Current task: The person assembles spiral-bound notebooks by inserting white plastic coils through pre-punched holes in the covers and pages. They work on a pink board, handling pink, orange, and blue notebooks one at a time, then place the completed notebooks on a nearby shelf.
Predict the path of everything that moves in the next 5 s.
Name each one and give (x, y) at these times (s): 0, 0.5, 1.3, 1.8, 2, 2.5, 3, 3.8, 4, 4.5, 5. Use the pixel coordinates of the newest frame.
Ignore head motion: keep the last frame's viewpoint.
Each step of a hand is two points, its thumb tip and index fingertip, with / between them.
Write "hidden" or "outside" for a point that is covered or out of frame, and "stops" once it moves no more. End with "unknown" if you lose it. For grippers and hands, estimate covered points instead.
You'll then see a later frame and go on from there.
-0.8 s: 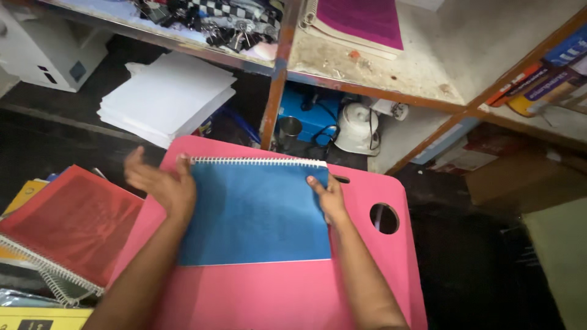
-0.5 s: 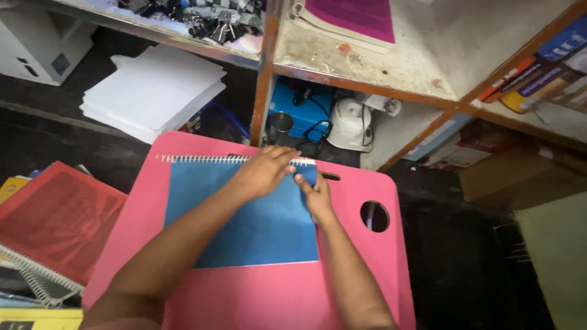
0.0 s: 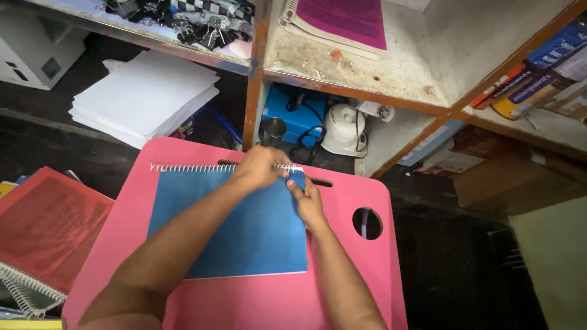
blue notebook: (229, 222) (231, 223) (235, 221) (236, 221) (237, 222) (238, 222) (238, 220) (238, 220) (235, 218) (224, 190) (239, 165)
white plastic spiral coil: (223, 169) (223, 169) (226, 167) (228, 167) (229, 168) (227, 168) (228, 166) (229, 168) (226, 166) (241, 136) (304, 147)
left hand: (285, 174)/(287, 164) (289, 177)/(289, 165) (254, 162)/(252, 162) (230, 166)/(229, 164) (227, 178)/(225, 165) (210, 171)/(212, 166) (207, 167)/(208, 157) (190, 176)/(193, 165) (187, 176)/(189, 148) (178, 152)/(176, 140) (120, 110)/(57, 94)
right hand: (289, 182)/(288, 174) (290, 182)/(289, 175) (292, 182)/(290, 174) (294, 181)/(293, 173) (295, 181)/(292, 175) (295, 181)/(293, 175) (297, 181)/(295, 174) (296, 180)/(294, 172) (298, 179)/(295, 173) (296, 173)/(313, 160) (279, 156)/(285, 138)

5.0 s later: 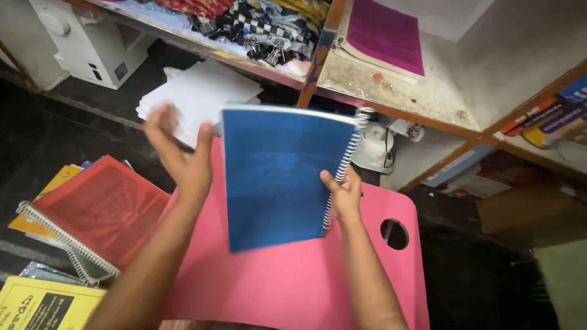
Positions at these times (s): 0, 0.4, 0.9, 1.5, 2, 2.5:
blue notebook: (283, 176) (291, 148) (279, 143) (257, 203) (264, 235) (259, 234)
white plastic spiral coil: (345, 165) (350, 164) (340, 142) (263, 161) (247, 183) (249, 182)
left hand: (206, 118)/(163, 100) (243, 160)/(238, 154) (231, 164)/(226, 154) (274, 258)/(278, 255) (314, 178)/(315, 174) (315, 184)/(312, 174)
right hand: (320, 171)/(327, 155) (319, 172)/(332, 156) (306, 196)/(313, 181) (315, 197)/(315, 187) (318, 209)/(320, 193) (318, 192)/(315, 185)

